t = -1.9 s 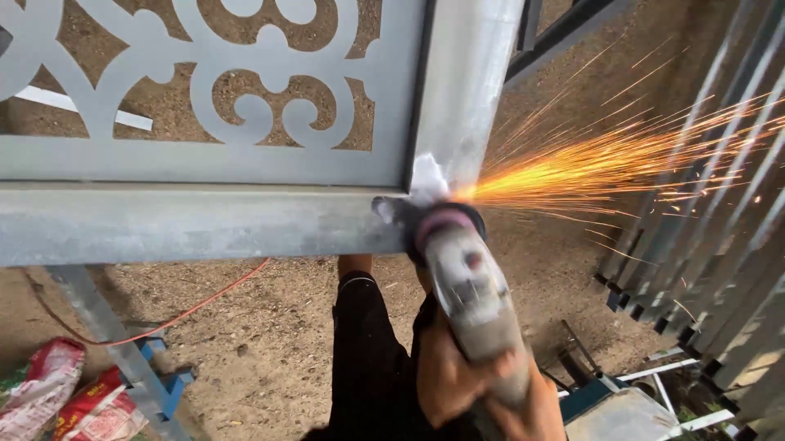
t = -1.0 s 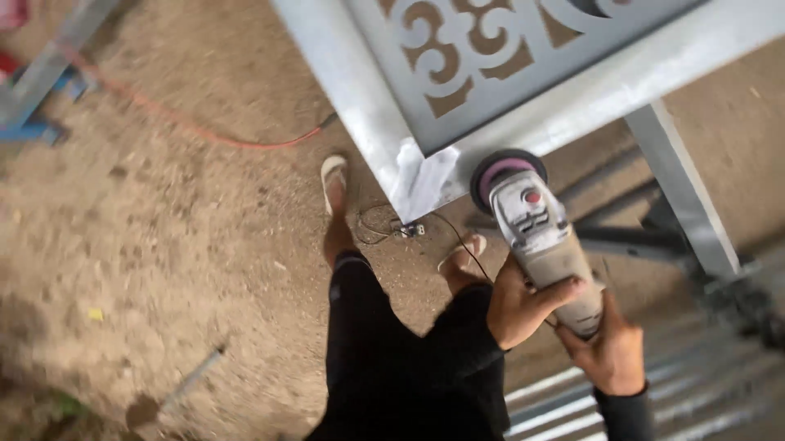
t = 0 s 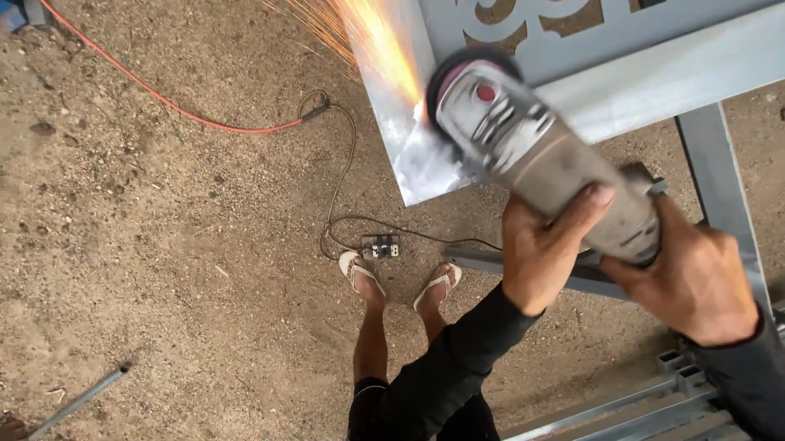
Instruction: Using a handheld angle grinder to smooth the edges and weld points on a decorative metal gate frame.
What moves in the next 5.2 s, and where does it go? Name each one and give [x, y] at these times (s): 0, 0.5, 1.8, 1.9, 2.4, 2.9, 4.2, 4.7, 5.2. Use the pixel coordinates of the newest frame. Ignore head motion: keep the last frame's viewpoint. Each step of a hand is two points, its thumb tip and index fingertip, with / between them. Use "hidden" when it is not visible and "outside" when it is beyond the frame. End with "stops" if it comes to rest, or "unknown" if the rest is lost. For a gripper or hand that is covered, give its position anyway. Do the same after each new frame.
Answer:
grey angle grinder with pink disc: [540, 157] [534, 165] [523, 165] [520, 170] [516, 169] [504, 193] [510, 197] [498, 221] [498, 223]
left hand: [605, 202]/[601, 184] [592, 204]/[590, 182] [579, 207]/[575, 183] [577, 211]/[573, 190] [571, 212]/[565, 188] [554, 230]/[556, 208] [561, 239]/[565, 215] [545, 255]/[544, 232] [549, 255]/[546, 231]
right hand: [611, 255]/[644, 206] [600, 260]/[638, 216] [595, 262]/[631, 219] [593, 269]/[624, 217] [592, 264]/[623, 222] [580, 287]/[614, 224] [588, 295]/[623, 254] [581, 314]/[608, 250] [580, 316]/[608, 252]

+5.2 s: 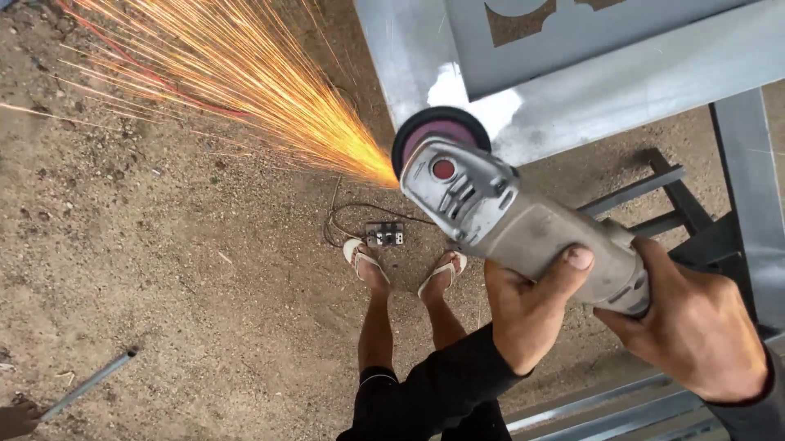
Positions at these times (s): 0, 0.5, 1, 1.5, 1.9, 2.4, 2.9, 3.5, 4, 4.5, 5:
grey angle grinder with pink disc: [518, 217] [544, 191] [551, 182] [527, 221] [545, 209] [561, 178] [596, 145] [576, 171] [593, 145] [604, 123] [571, 149]
left hand: [583, 256]/[576, 228] [619, 232]/[606, 211] [625, 232]/[624, 203] [601, 264]/[588, 230] [619, 250]/[609, 221] [647, 219]/[626, 190] [678, 193]/[668, 151] [662, 216]/[643, 183] [685, 184]/[656, 140] [690, 166]/[639, 127] [657, 188]/[621, 141]
right hand: [600, 313]/[634, 247] [614, 293]/[654, 240] [618, 294]/[661, 242] [605, 316]/[638, 257] [616, 307]/[652, 240] [631, 283]/[669, 213] [645, 257]/[698, 203] [638, 279]/[679, 219] [654, 254]/[696, 198] [654, 238]/[697, 177] [645, 246]/[684, 198]

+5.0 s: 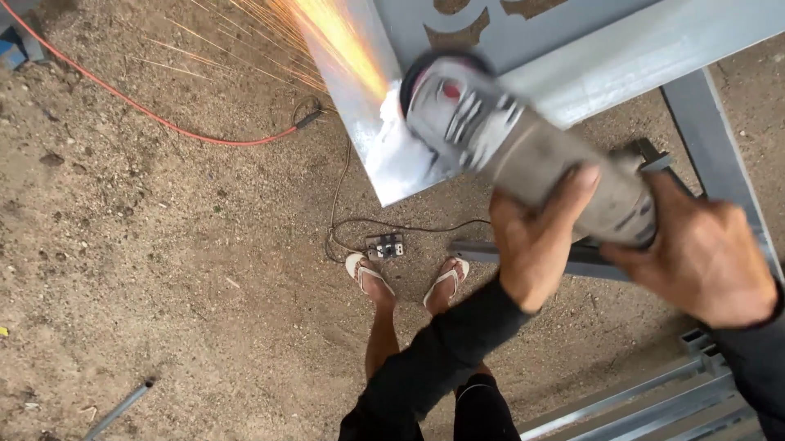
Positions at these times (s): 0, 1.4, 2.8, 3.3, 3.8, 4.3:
grey angle grinder with pink disc: [525, 149] [525, 189] [514, 134] [491, 180] [493, 164] [512, 133]
left hand: [588, 179]/[563, 139] [582, 219]/[571, 182] [565, 160]/[555, 128] [541, 206]/[529, 175] [546, 191]/[537, 166] [565, 159]/[551, 131]
right hand: [612, 236]/[641, 186] [609, 282]/[628, 212] [592, 231]/[620, 161] [581, 260]/[602, 192] [579, 256]/[605, 182] [595, 233]/[622, 170]

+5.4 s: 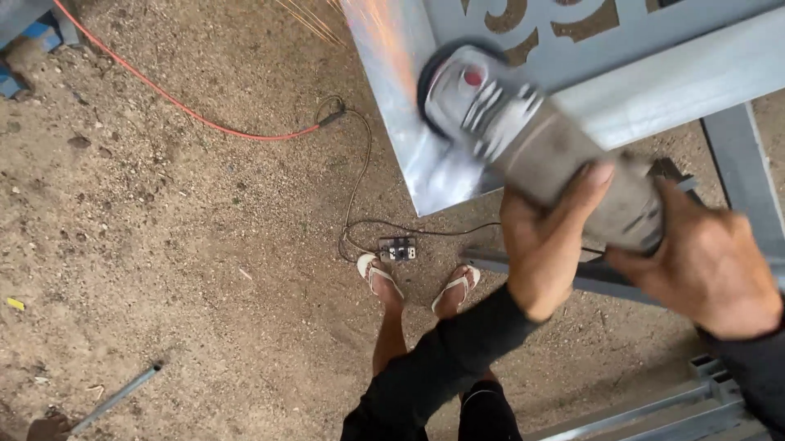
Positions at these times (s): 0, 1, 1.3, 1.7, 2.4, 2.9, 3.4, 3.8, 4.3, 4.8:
grey angle grinder with pink disc: [542, 145] [545, 145] [528, 175] [536, 157] [522, 195] [529, 200] [521, 226] [523, 229] [562, 189] [584, 179]
left hand: [605, 176]/[595, 148] [614, 174]/[599, 148] [596, 201]/[578, 179] [601, 180]/[592, 167] [582, 230]/[565, 194] [585, 233]/[571, 205] [582, 252]/[575, 230] [583, 256]/[571, 228] [634, 221]/[615, 191] [657, 216]/[622, 169]
right hand: [619, 245]/[650, 194] [620, 248]/[660, 187] [610, 261]/[638, 189] [620, 245]/[642, 176] [608, 280]/[634, 212] [611, 282]/[634, 215] [614, 298]/[628, 241] [615, 303]/[630, 248] [637, 286]/[671, 219] [649, 280]/[687, 219]

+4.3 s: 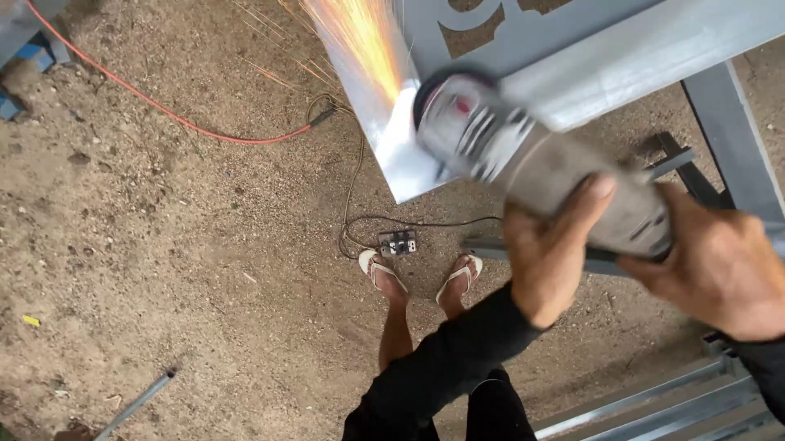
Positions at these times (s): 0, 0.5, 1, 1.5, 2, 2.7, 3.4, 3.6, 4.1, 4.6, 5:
grey angle grinder with pink disc: [540, 165] [560, 154] [533, 210] [561, 157] [536, 387] [433, 422] [374, 336] [360, 320] [362, 229] [368, 212] [362, 216]
left hand: [602, 188]/[586, 161] [624, 181]/[591, 138] [603, 230]/[583, 199] [638, 174]/[614, 150] outside/[544, 399] outside [351, 403]/[378, 336] [342, 375]/[354, 312] [356, 243]/[358, 214] [366, 206]/[360, 208] [365, 205]/[371, 200]
right hand: [624, 260]/[654, 190] [636, 253]/[669, 188] [626, 299]/[643, 228] [640, 253]/[664, 176] outside/[560, 420] outside/[482, 438] outside/[358, 423] [272, 425]/[324, 417] [263, 331]/[332, 323] [258, 312]/[319, 315] [252, 320]/[338, 318]

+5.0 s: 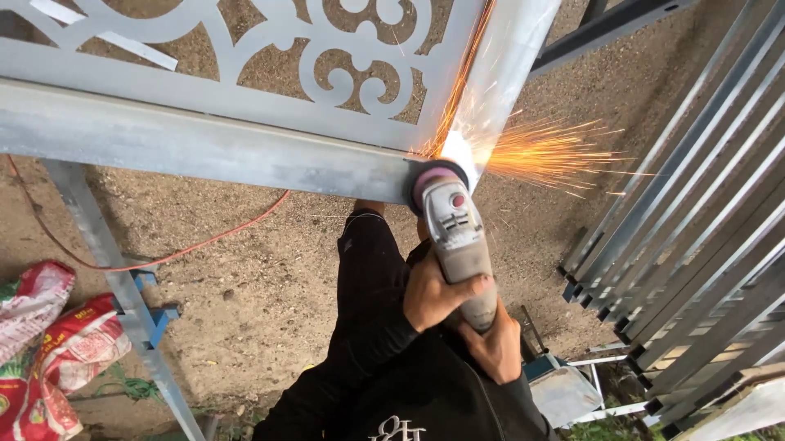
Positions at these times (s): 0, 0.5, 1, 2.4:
grey angle grinder with pink disc: [459, 244] [449, 241] [438, 239] [559, 355]
left hand: [485, 283]/[462, 244] [482, 277]/[461, 259] [474, 272]/[455, 252] [591, 422]/[564, 364]
right hand: [463, 325]/[491, 283] [456, 321]/[480, 283] [448, 318]/[470, 277] [546, 397]/[552, 371]

